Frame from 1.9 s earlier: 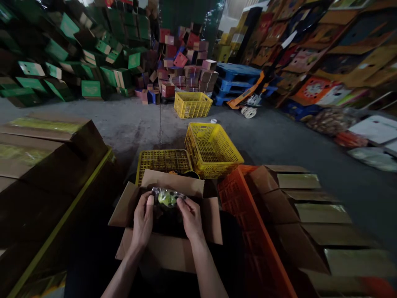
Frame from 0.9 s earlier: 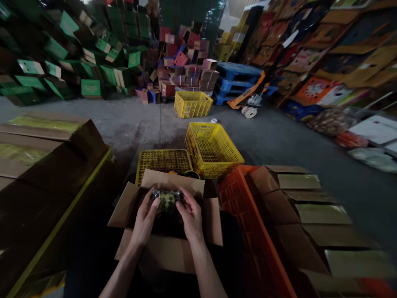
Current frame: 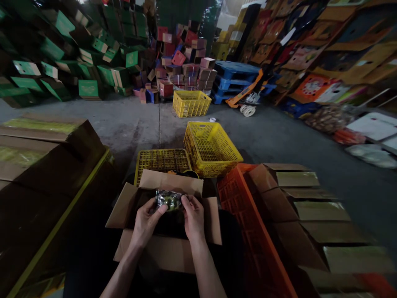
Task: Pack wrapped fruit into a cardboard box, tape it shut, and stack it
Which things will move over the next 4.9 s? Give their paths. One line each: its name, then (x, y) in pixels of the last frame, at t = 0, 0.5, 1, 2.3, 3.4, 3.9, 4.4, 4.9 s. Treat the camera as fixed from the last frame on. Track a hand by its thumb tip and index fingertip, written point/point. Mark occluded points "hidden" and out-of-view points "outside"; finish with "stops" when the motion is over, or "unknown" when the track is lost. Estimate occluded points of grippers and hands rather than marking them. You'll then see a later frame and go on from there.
plastic-wrapped green fruit: (169, 199) (169, 200) (170, 201) (166, 208) (174, 203) (174, 205) (178, 199) (155, 199)
left hand: (167, 205)/(166, 197) (164, 202)/(164, 197) (165, 206)/(166, 197) (168, 208)/(169, 199) (167, 208)/(166, 198) (162, 204)/(161, 211) (157, 200)/(160, 200) (154, 201)/(137, 186)
right hand: (184, 196)/(183, 199) (176, 199)/(176, 200) (180, 197)/(178, 199) (175, 201)/(174, 197) (182, 198)/(182, 196) (188, 197)/(186, 197) (190, 197)/(188, 196) (165, 214)/(163, 205)

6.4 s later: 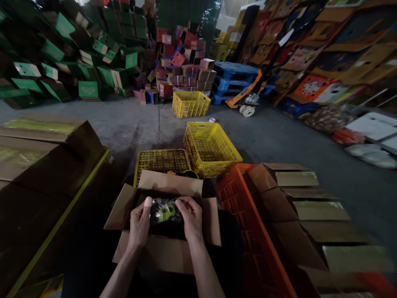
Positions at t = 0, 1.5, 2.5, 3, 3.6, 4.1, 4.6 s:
plastic-wrapped green fruit: hidden hidden hidden (168, 213) (162, 205) (166, 205) (165, 204)
left hand: (152, 198)/(159, 201) (173, 212)/(169, 195) (149, 209)/(156, 202) (155, 203)/(156, 199) (160, 209)/(162, 196) (152, 204)/(154, 191) (152, 209)/(156, 201)
right hand: (177, 200)/(176, 201) (180, 196)/(177, 200) (158, 214)/(152, 207) (176, 215)/(169, 201) (174, 207)/(171, 192) (177, 201)/(178, 201) (177, 200)/(177, 193)

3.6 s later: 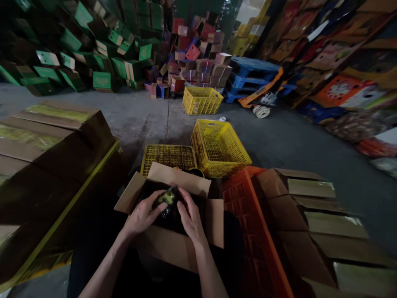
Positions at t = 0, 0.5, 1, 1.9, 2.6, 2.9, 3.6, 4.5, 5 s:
left hand: (165, 203)/(167, 191) (158, 198)/(160, 185) (158, 203)/(162, 195) (155, 197)/(156, 203) (153, 193)/(154, 193) (163, 205)/(164, 188) (163, 206)/(163, 194) (159, 200)/(158, 185) (157, 201)/(160, 188)
right hand: (178, 203)/(177, 188) (183, 197)/(183, 198) (182, 197)/(183, 190) (180, 200)/(178, 200) (176, 202)/(174, 195) (182, 198)/(185, 186) (182, 198)/(180, 204) (175, 204)/(179, 193) (183, 198)/(179, 190)

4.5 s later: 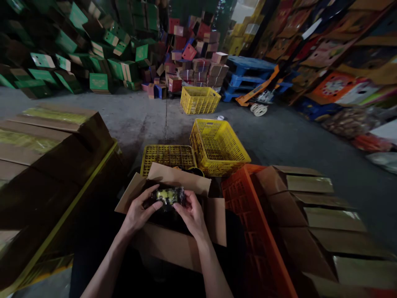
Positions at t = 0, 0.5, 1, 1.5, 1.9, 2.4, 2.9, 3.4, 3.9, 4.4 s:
plastic-wrapped green fruit: (168, 196) (170, 197) (165, 197) (170, 200) (168, 203) (148, 193) (148, 191) hidden hidden hidden
left hand: (160, 200)/(158, 185) (158, 201)/(161, 189) (154, 195)/(156, 201) (157, 199)/(158, 200) (167, 210)/(169, 190) (150, 197)/(148, 186) (153, 195)/(148, 178) (154, 200)/(164, 191) (158, 203)/(162, 201) (164, 206)/(163, 186)
right hand: (176, 203)/(180, 193) (184, 197)/(179, 189) (180, 201)/(177, 194) (184, 198)/(181, 200) (181, 200)/(175, 197) (167, 214)/(162, 207) (162, 214)/(158, 214) (179, 206)/(179, 202) (189, 208)/(189, 192) (178, 214)/(179, 194)

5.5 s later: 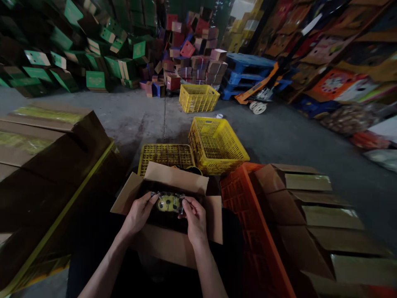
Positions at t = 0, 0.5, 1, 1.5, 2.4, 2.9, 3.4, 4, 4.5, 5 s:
left hand: (157, 196)/(157, 204) (157, 195)/(161, 188) (160, 200)/(160, 197) (154, 198)/(154, 191) (150, 196)/(153, 196) (155, 199)/(156, 201) (160, 206)/(161, 199) (153, 198)/(154, 200) (164, 212)/(165, 193) (164, 214)/(164, 188)
right hand: (184, 200)/(181, 199) (184, 198)/(183, 200) (188, 197)/(188, 199) (183, 201)/(186, 188) (175, 206)/(175, 194) (187, 200)/(186, 200) (183, 199)/(184, 196) (178, 202)/(178, 200) (183, 199)/(183, 194) (175, 204)/(176, 192)

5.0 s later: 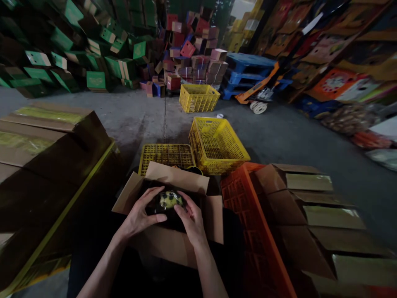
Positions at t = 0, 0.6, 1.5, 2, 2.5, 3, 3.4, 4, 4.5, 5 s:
plastic-wrapped green fruit: (170, 199) (165, 198) (168, 198) (159, 198) (150, 197) (152, 196) hidden hidden hidden hidden
plastic-wrapped green fruit: hidden hidden hidden hidden hidden hidden (179, 204) (164, 199) (172, 196) (171, 198)
left hand: (166, 213)/(165, 188) (160, 203)/(159, 190) (163, 207)/(160, 191) (158, 204)/(152, 190) (153, 197)/(144, 181) (156, 197)/(159, 188) (163, 205)/(164, 208) (159, 199)/(163, 188) (163, 199)/(161, 185) (161, 198)/(161, 191)
right hand: (176, 204)/(177, 192) (177, 202)/(175, 196) (181, 201)/(183, 194) (172, 207)/(172, 195) (164, 214)/(162, 217) (167, 208)/(162, 203) (180, 207)/(178, 197) (172, 203)/(176, 184) (183, 197)/(186, 195) (183, 196)/(184, 194)

